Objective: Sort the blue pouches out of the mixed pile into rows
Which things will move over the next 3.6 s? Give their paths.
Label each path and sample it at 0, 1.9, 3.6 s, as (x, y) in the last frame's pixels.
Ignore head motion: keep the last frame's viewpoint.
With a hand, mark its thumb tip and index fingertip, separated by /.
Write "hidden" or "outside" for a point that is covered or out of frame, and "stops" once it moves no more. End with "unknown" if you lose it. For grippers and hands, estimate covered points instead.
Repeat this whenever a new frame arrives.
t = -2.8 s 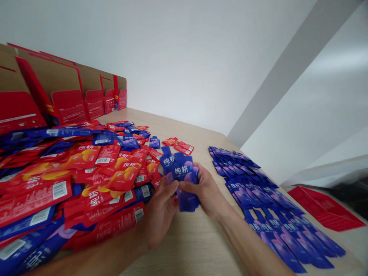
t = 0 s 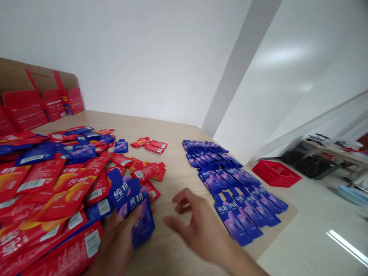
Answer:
blue pouch: (120, 193) (141, 211) (196, 155)
left hand: (144, 202)/(138, 196) (156, 218)/(153, 207) unknown
right hand: (166, 213)/(175, 203) (190, 163)/(193, 162) (195, 153)/(199, 152)

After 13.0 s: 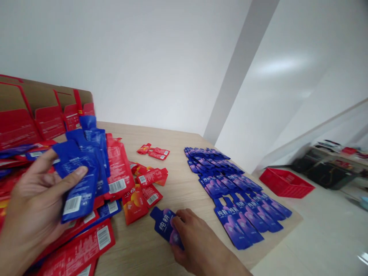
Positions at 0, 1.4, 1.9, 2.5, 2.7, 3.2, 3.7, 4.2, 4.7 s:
bunch of blue pouches: (82, 170) (135, 212) (136, 212) (140, 228) (139, 225) (139, 226) (138, 225) (138, 223) (134, 212)
red pouch: (118, 169) (161, 205) (168, 212) stops
blue pouch: hidden hidden hidden (167, 187) (185, 168) (179, 186) (222, 179) (214, 181) hidden
left hand: (95, 175)/(75, 150) (149, 204)/(126, 185) (147, 204)/(130, 186) (152, 210)/(141, 197) (152, 207)/(139, 196) (151, 209)/(137, 196) (149, 212)/(136, 196) (149, 207)/(136, 195) (130, 207)/(127, 201)
right hand: (176, 250)/(170, 233) (151, 220)/(156, 208) (160, 239)/(164, 226) (171, 185)/(179, 197) (190, 180)/(189, 183) (181, 194)/(184, 189) (218, 175)/(222, 175) (209, 182)/(212, 177) (135, 236)/(132, 216)

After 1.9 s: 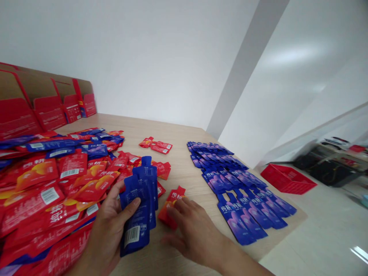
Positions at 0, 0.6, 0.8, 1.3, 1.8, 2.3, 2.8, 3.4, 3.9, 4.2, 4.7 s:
bunch of blue pouches: (139, 207) (142, 223) (142, 219) (141, 221) (140, 219) (141, 218) (136, 206) (141, 203) (148, 206) stops
blue pouch: hidden (170, 182) (188, 163) (181, 181) (226, 174) (217, 176) hidden hidden hidden hidden hidden
blue pouch: hidden hidden hidden hidden hidden hidden hidden (161, 200) (168, 201) (232, 170) (229, 177)
left hand: (150, 199)/(131, 180) (155, 206)/(143, 192) (155, 203)/(141, 191) (154, 205)/(139, 190) (152, 208)/(138, 190) (152, 202)/(138, 189) (132, 201)/(129, 195) (148, 199)/(142, 185) (148, 205)/(145, 192) (151, 206)/(149, 190) (151, 205)/(150, 190)
right hand: (162, 232)/(166, 220) (175, 180)/(183, 192) (194, 175)/(192, 178) (184, 188)/(187, 184) (222, 171)/(226, 171) (212, 177)/(216, 172) (137, 230)/(135, 211) (157, 203)/(159, 194) (165, 220)/(163, 211) (226, 173)/(229, 169) (227, 176)/(231, 176)

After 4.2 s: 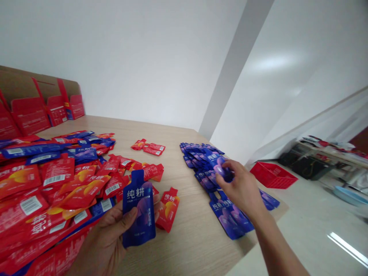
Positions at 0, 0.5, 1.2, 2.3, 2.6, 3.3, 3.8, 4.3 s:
bunch of blue pouches: (139, 211) (138, 209) (140, 197) (211, 158) hidden hidden hidden hidden
blue pouch: (102, 208) (102, 208) (102, 208) (102, 208) (102, 208) (96, 208) (145, 187) (148, 217)
left hand: (143, 209)/(141, 193) (144, 208)/(143, 193) (134, 205)/(133, 190) (151, 233)/(159, 207) (155, 274)/(176, 238) outside/(182, 266) (147, 222)/(155, 208) (151, 213)/(152, 217)
right hand: (217, 172)/(219, 168) (218, 175)/(222, 175) (140, 221)/(141, 199) (206, 156)/(211, 158) (172, 164)/(172, 162) (103, 212)/(112, 214) (164, 190)/(169, 202) (151, 240)/(153, 222)

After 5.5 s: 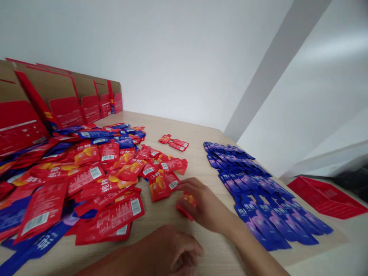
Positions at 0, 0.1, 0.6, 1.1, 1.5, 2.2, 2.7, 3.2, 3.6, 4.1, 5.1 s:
red pouch: (186, 205) (186, 205) (186, 205) (176, 184) hidden hidden hidden hidden hidden hidden hidden
pile of red and blue pouches: (89, 176) (89, 176) (89, 176) (85, 178) (88, 171) (81, 167) (77, 165) stops
blue pouch: hidden hidden hidden hidden hidden (97, 194) (97, 194) (82, 192) (83, 191) (91, 188) (118, 175)
left hand: (193, 271)/(207, 268) outside (54, 233)/(61, 189) (75, 207)/(78, 183) (72, 199)/(84, 174) (72, 203)/(71, 174) (48, 187)/(47, 176) (35, 184)/(35, 191) (39, 186)/(39, 188) (40, 188)/(42, 188) (66, 198)/(59, 179)
right hand: (183, 200)/(178, 193) (160, 209)/(153, 202) (158, 233)/(166, 186) (148, 210)/(163, 174) (132, 199)/(149, 162) (137, 182)/(152, 154) (74, 217)/(91, 193) (34, 228)/(67, 184) (35, 232)/(68, 186) (62, 200)/(63, 190) (121, 172)/(109, 168)

